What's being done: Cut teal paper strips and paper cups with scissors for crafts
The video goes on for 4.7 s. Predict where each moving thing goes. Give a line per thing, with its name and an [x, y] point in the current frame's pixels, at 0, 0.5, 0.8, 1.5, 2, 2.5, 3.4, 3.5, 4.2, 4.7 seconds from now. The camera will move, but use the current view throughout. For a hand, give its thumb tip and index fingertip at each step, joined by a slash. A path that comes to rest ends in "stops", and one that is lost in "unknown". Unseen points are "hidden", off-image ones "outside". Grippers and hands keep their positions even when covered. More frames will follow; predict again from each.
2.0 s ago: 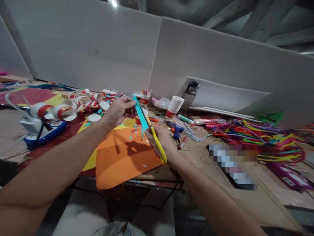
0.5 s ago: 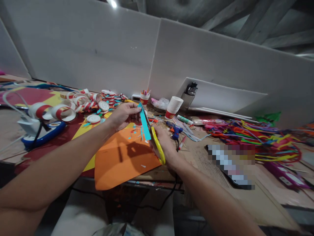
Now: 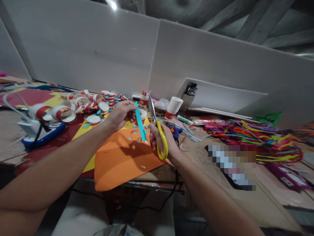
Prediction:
yellow and red handled scissors: [158, 128] [157, 125] [158, 126] [151, 130] [152, 131] [151, 131] [154, 128] [159, 125] [144, 143] [142, 145]
long teal paper strip: [140, 121] [144, 116] [146, 117] [129, 100] [129, 100] [129, 100] [129, 101] [134, 105] [114, 93] [126, 101]
left hand: [140, 107]/[135, 109] [142, 104]/[143, 109] [148, 118]/[149, 117] [130, 102]/[129, 102] [131, 102]/[129, 103] [131, 102]/[130, 103] [132, 103]/[129, 104] [136, 108]/[132, 108] [118, 95]/[117, 97] [131, 107]/[128, 106]
right hand: [147, 126]/[151, 130] [146, 129]/[150, 125] [149, 127]/[150, 124] [143, 132]/[146, 133] [142, 132]/[144, 134] [142, 132]/[145, 134] [144, 129]/[148, 128] [147, 127]/[153, 121] [145, 146]/[143, 140] [145, 139]/[141, 128]

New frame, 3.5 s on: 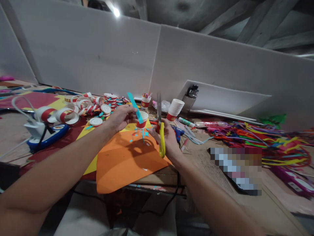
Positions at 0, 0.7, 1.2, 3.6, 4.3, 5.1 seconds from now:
yellow and red handled scissors: [160, 128] [145, 145] [143, 147] stops
long teal paper strip: [135, 108] [116, 96] [128, 104] hidden hidden hidden
left hand: [138, 110]/[134, 110] [120, 98]/[119, 99] [133, 110]/[130, 108] [139, 124]/[144, 115] [141, 126]/[142, 116] [141, 124]/[143, 114]
right hand: [148, 129]/[155, 124] [146, 148]/[145, 143] [146, 141]/[143, 130] [142, 122]/[139, 122] [142, 117]/[142, 120] [146, 119]/[142, 117]

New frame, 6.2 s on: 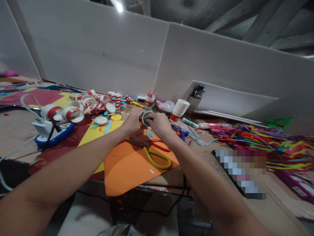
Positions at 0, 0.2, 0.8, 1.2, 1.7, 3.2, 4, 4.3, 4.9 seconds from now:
long teal paper strip: [152, 108] [150, 106] [149, 106] [143, 105] [138, 108] [138, 96] [153, 107] [153, 107] [155, 109]
left hand: [147, 126]/[149, 116] [148, 126]/[148, 115] [148, 126]/[148, 115] [147, 124]/[144, 115] [146, 122]/[143, 114] [141, 104]/[142, 105] [154, 121]/[157, 121] [153, 122]/[157, 118] [151, 116]/[157, 118]
right hand: [148, 120]/[145, 121] [150, 118]/[149, 120] [153, 115]/[152, 118] [153, 115]/[152, 116] [153, 118]/[153, 116] [152, 117]/[155, 118] [151, 118]/[152, 120] [152, 115]/[155, 117] [151, 117]/[155, 121]

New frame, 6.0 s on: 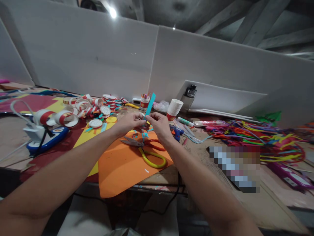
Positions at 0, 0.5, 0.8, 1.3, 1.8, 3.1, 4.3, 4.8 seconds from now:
yellow and red handled scissors: [144, 147] [144, 147] [144, 147] [147, 139] [155, 131] [156, 134] [158, 138] [149, 152]
long teal paper strip: [150, 106] [146, 106] [143, 106] [129, 95] [137, 113] [145, 111] [142, 131] [142, 131]
small teal paper piece: hidden hidden [138, 122] [125, 112] [132, 121] [133, 125] [137, 123] [138, 119]
left hand: [150, 122]/[146, 122] [147, 118]/[141, 122] [144, 117]/[141, 120] [130, 106]/[127, 107] [139, 116]/[137, 116] [140, 122]/[138, 123] [139, 125]/[135, 126] [140, 122]/[133, 122]
right hand: [147, 116]/[148, 120] [146, 116]/[147, 121] [150, 156]/[147, 146] [150, 146]/[146, 135] [154, 137]/[153, 138] [154, 142]/[151, 140] [155, 146]/[152, 146] [154, 158]/[147, 152]

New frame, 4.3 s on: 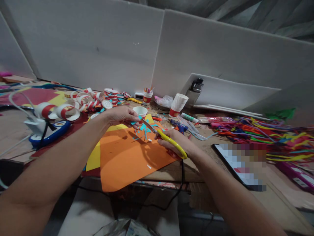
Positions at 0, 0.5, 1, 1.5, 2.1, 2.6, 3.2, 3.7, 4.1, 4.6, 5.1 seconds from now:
yellow and red handled scissors: [161, 134] [151, 148] stops
long teal paper strip: [145, 126] [145, 126] [145, 126] [145, 126] [145, 126] [147, 120] [150, 114] [156, 110] [158, 112] stops
small teal paper piece: [139, 118] [141, 114] [147, 122] [146, 119] [145, 116] [145, 114] [147, 115] [149, 118] [151, 119] [151, 119] [152, 121]
left hand: [142, 120]/[138, 122] [143, 117]/[136, 117] [149, 127]/[143, 126] [151, 123]/[149, 122] [145, 119]/[144, 120] [144, 116]/[142, 118] [149, 117]/[146, 119] [152, 113]/[150, 113] [151, 118]/[151, 121] stops
right hand: [158, 142]/[155, 142] [157, 154]/[150, 148] [148, 122]/[150, 126] [151, 126]/[153, 130] [156, 123]/[155, 122] [149, 125]/[147, 121] [155, 113]/[152, 106] [153, 111]/[154, 115] [153, 113]/[155, 116] [152, 115]/[155, 119] [151, 116]/[157, 121]

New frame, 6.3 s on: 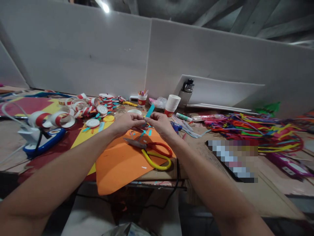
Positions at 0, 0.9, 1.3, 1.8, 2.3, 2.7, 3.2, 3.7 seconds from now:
yellow and red handled scissors: [147, 149] [147, 149] [147, 149] [149, 146] [162, 119] [154, 130] [155, 132] [156, 133]
long teal paper strip: [150, 111] [147, 114] [142, 113] [133, 105] [136, 108] [137, 108] [141, 113] [141, 115]
small teal paper piece: hidden hidden [136, 125] [128, 116] [131, 120] [131, 120] [132, 124] [132, 125]
left hand: [147, 122]/[146, 123] [148, 121]/[143, 125] [142, 119]/[139, 121] [134, 111]/[132, 112] [137, 114]/[135, 116] [137, 114]/[137, 116] [140, 120]/[137, 122] [140, 121]/[137, 123]
right hand: [144, 117]/[149, 122] [143, 119]/[148, 122] [151, 148]/[151, 141] [153, 152]/[147, 137] [156, 128]/[155, 122] [150, 136]/[151, 136] [151, 136]/[152, 140] [152, 139]/[149, 139]

